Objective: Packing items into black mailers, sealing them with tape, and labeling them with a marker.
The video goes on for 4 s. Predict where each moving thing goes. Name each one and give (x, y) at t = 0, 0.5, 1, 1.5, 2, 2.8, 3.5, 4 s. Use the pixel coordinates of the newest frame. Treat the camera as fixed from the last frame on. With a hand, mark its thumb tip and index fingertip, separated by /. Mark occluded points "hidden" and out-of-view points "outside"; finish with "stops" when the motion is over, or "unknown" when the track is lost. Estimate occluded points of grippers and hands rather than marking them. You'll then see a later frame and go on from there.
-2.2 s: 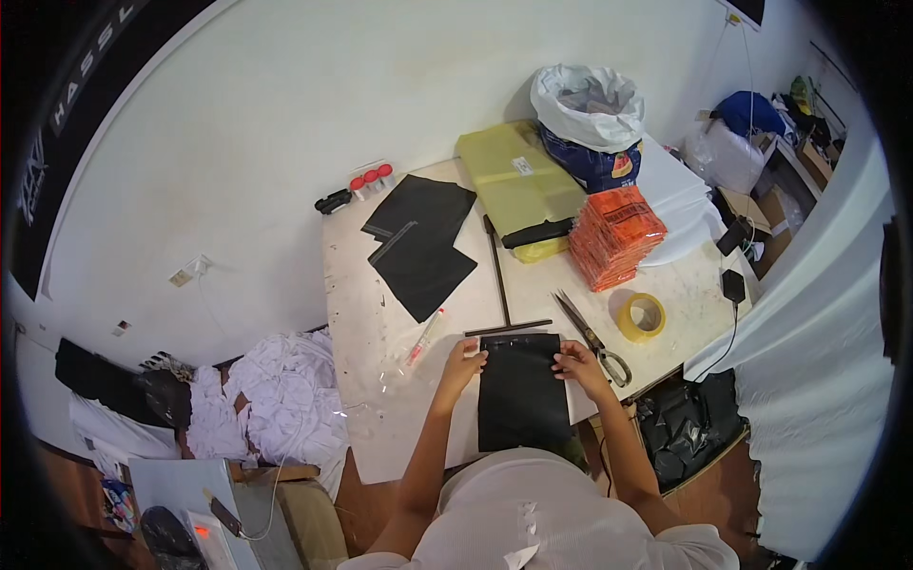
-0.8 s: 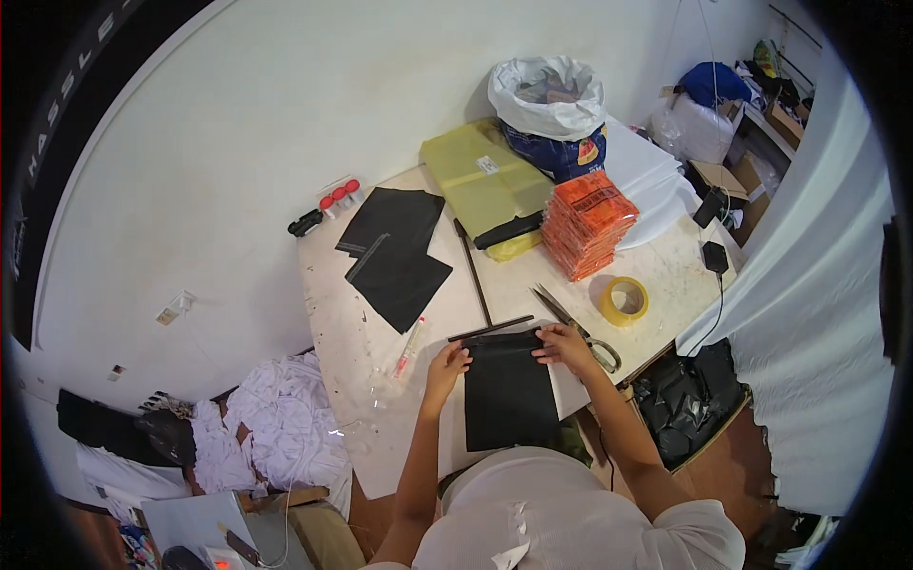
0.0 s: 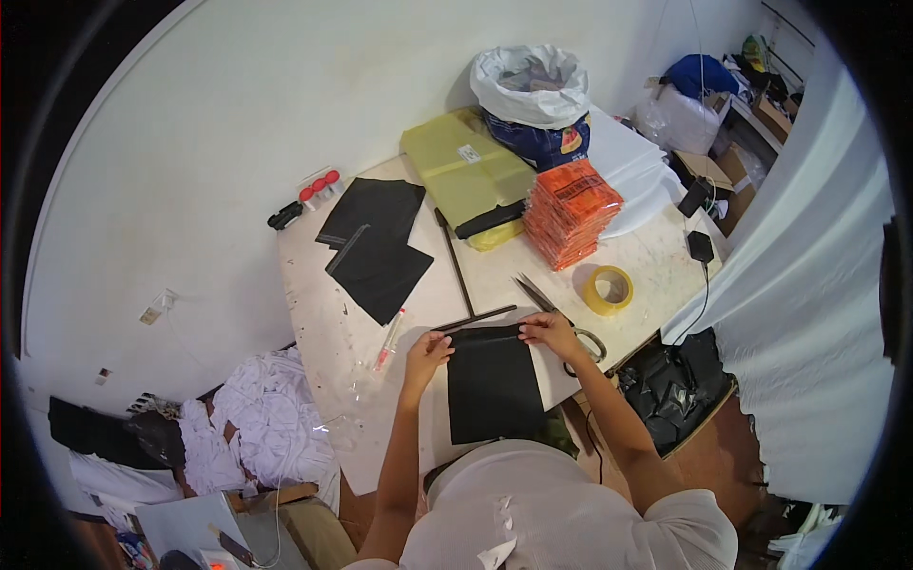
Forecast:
left hand: (446, 338)/(445, 337) (451, 351)/(450, 350) (454, 363)/(454, 360) (453, 366)/(454, 361) (448, 372)/(453, 366) (491, 376)/(481, 346) (466, 390)/(449, 363) (464, 402)/(458, 378)
right hand: (525, 328)/(521, 323) (530, 332)/(526, 331) (537, 347)/(534, 343) (536, 355)/(535, 350) (537, 361)/(531, 356) (500, 377)/(515, 340) (603, 192)/(617, 192) (635, 198)/(630, 197)

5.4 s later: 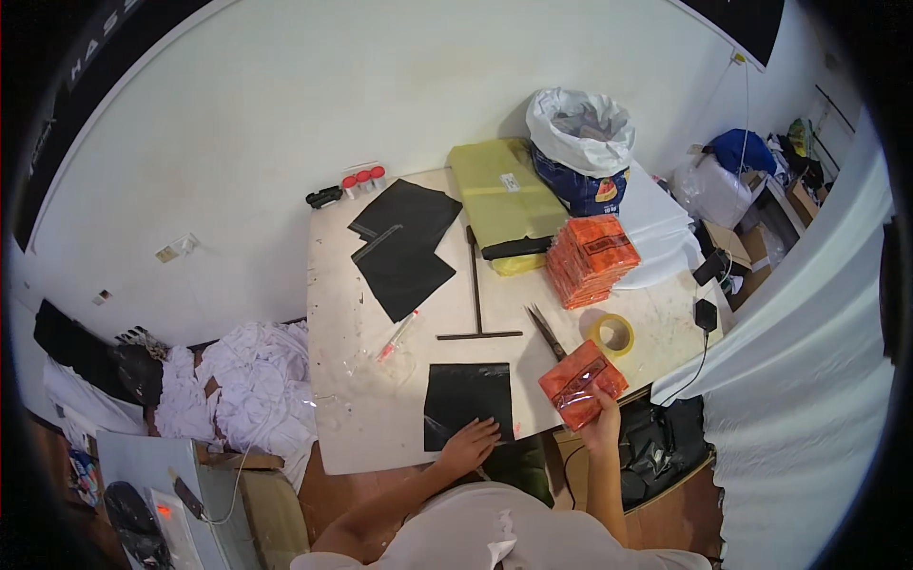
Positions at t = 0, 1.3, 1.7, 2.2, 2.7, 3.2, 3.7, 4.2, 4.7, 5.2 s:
black plastic mailer: (468, 403) (476, 402) (468, 380) (491, 366) (510, 379) (516, 379) (515, 351) (497, 321) (496, 327) (482, 378)
orange packet in clear wrap: (582, 383) (537, 370) (519, 402) hidden hidden hidden hidden hidden hidden hidden
left hand: (493, 450)/(498, 438) (479, 374)/(478, 367) (492, 369)/(490, 354) (525, 393)/(528, 380) (450, 321)/(471, 308) (458, 329)/(483, 324) (454, 347)/(481, 338) (424, 341)/(454, 314) (428, 352)/(458, 321) (452, 382)/(461, 371)
right hand: (596, 388)/(590, 377) (567, 376)/(552, 358) (526, 407)/(521, 391) (509, 396)/(503, 386) (543, 351)/(528, 336) (544, 354)/(531, 339) (546, 311)/(529, 296) (562, 372)/(565, 333) (539, 343)/(532, 327) (511, 357)/(510, 339)

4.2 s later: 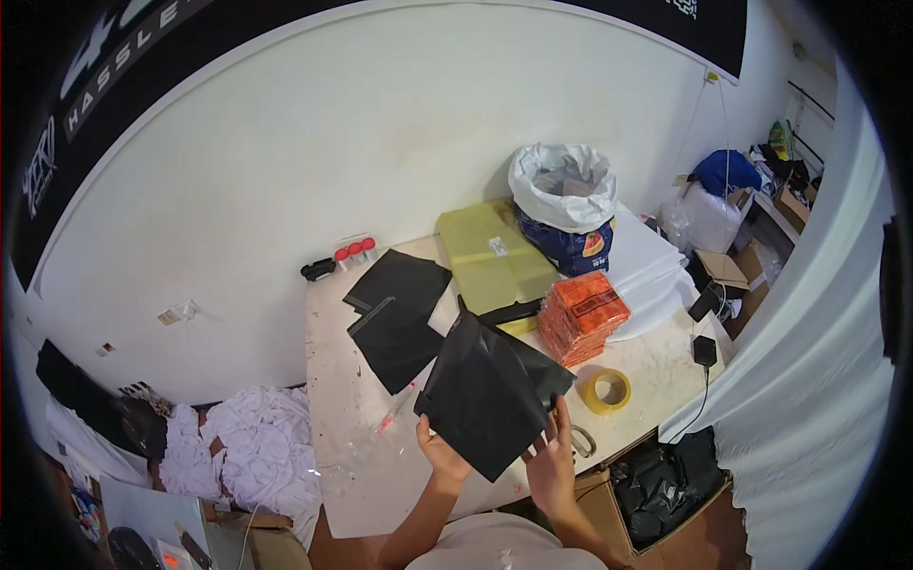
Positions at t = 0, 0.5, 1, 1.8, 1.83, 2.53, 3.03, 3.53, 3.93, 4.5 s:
black plastic mailer: (489, 395) (488, 401) (482, 446) (490, 464) (490, 465) (496, 462) (497, 471) (487, 483) stops
left hand: (421, 416)/(449, 388) (425, 426)/(453, 395) (453, 449)/(462, 437) (464, 448)/(470, 448) (466, 449)/(471, 449) (465, 449)/(466, 455) (450, 457)/(457, 455) (434, 466)/(442, 471) (487, 438)/(489, 453) (488, 466)/(482, 469)
right hand: (554, 442)/(558, 400) (532, 413)/(525, 397) (507, 426)/(505, 409) (511, 453)/(511, 450) (511, 452)/(509, 449) (522, 444)/(520, 446) (524, 452)/(523, 452) (533, 461)/(510, 460) (530, 462)/(511, 464) (536, 449)/(522, 443)

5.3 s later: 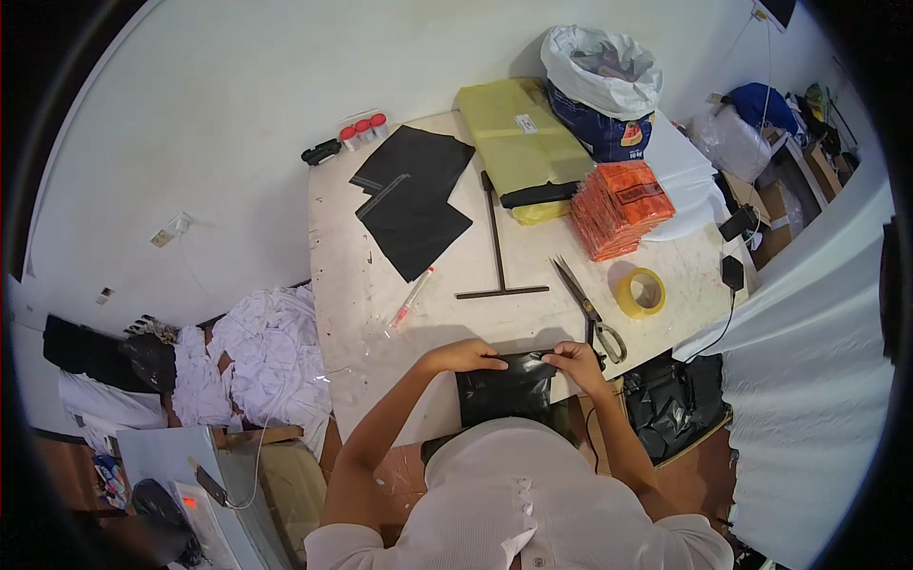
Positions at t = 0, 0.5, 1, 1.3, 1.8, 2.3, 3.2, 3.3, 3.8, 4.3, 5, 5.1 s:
black plastic mailer: (505, 388) (507, 381) (498, 363) (499, 354) (499, 343) stops
black T-shaped metal wrench: (498, 249) (498, 249) (498, 249) (498, 249) (498, 249) (498, 249) (495, 267) (495, 267) (500, 268) stops
yellowish packing tape roll: (641, 292) (641, 292) (641, 292) (641, 292) (641, 292) (641, 292) (641, 292) (641, 292) (641, 292) (646, 294) (563, 315) (561, 318)
left hand: (505, 366)/(487, 369) (475, 365)/(477, 365) (458, 340)/(464, 337) (466, 333)/(466, 326) (463, 333)/(463, 309) (502, 346)/(501, 323) (514, 351)/(515, 333) (513, 349)/(514, 332) (513, 351)/(515, 334) (505, 353)/(509, 337) (549, 332)/(553, 313) (542, 325)/(550, 307)
right hand: (545, 359)/(552, 364) (551, 355)/(556, 355) (546, 339)/(556, 327) (549, 327)/(552, 317) (489, 362)/(498, 325) (507, 357)/(512, 335) (499, 298)/(510, 298) (499, 299)/(510, 299) (500, 297)/(513, 299) (631, 304)/(639, 296) (576, 377)/(575, 319) (593, 371)/(580, 308)

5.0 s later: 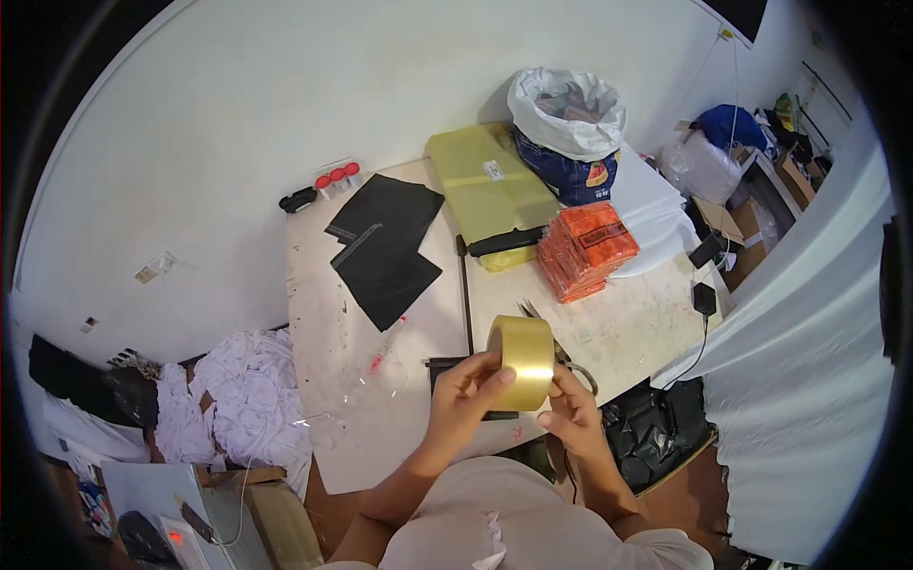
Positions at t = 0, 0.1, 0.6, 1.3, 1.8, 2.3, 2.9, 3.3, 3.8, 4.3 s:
yellowish packing tape roll: (521, 363) (518, 367) (540, 379) (458, 463) (475, 435) (541, 408) (552, 348) (539, 361) stops
large metal scissors: (561, 353) (561, 353) (561, 353) (561, 353) (561, 353) (561, 353) (561, 353) (561, 353) (560, 358) (607, 406)
strip of clear tape: hidden hidden hidden (428, 395) (460, 377) (569, 382) (580, 313) (543, 303) (559, 307) (572, 307)
left hand: (508, 379)/(513, 361) (501, 373)/(510, 356) (514, 415)/(507, 353) (390, 354)/(396, 355) (428, 332)/(412, 288) (592, 371)/(604, 314) (595, 290)/(600, 254) (543, 249)/(522, 207) (578, 266)/(580, 232) (593, 262)/(596, 222)
right hand: (536, 420)/(535, 366) (551, 414)/(539, 355) (610, 407)/(558, 353) (485, 480)/(482, 467) (491, 466)/(499, 456) (575, 391)/(583, 377) (553, 377)/(557, 359) (543, 384)/(545, 368) (568, 398)/(579, 375) (618, 440)/(630, 417)

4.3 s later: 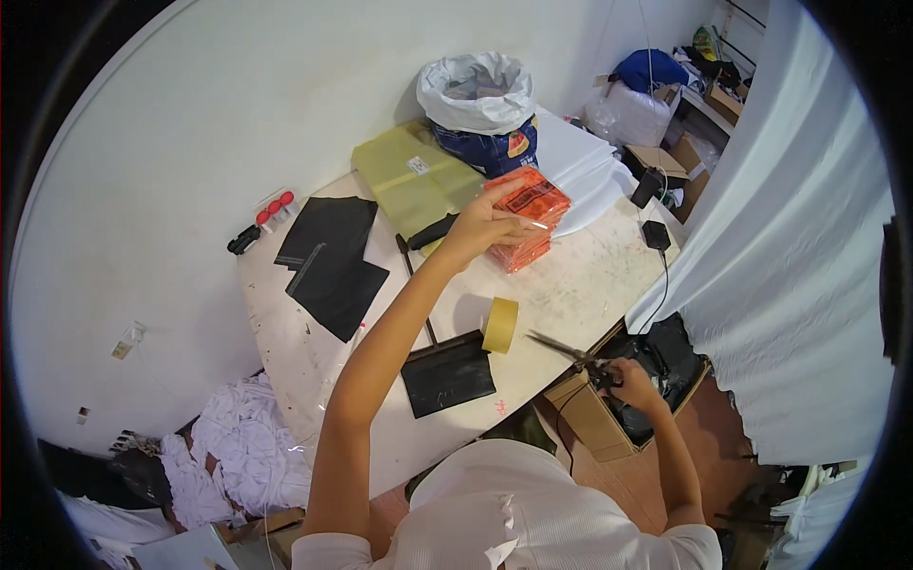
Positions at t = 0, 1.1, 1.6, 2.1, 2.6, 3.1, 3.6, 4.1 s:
yellowish packing tape roll: (499, 325) (503, 313) (497, 300) stops
large metal scissors: (586, 361) (576, 310) (582, 324) (577, 315) stops
strip of clear tape: (515, 268) (529, 253) (501, 247) (488, 349) (438, 378) (443, 372) (444, 365) (444, 363)
left hand: (523, 220)/(518, 184) (543, 197)/(541, 172) (471, 189)/(501, 188) (447, 341)/(494, 298) (396, 404)/(406, 394) (407, 384)/(409, 369) (407, 372)/(398, 353) (406, 368)/(392, 353)
right hand: (606, 390)/(612, 366) (595, 349)/(604, 325) (586, 357)/(593, 343) (501, 331)/(479, 335) (466, 364)/(462, 359) (471, 355)/(472, 354) (479, 349)/(491, 317) (480, 351)/(484, 336)

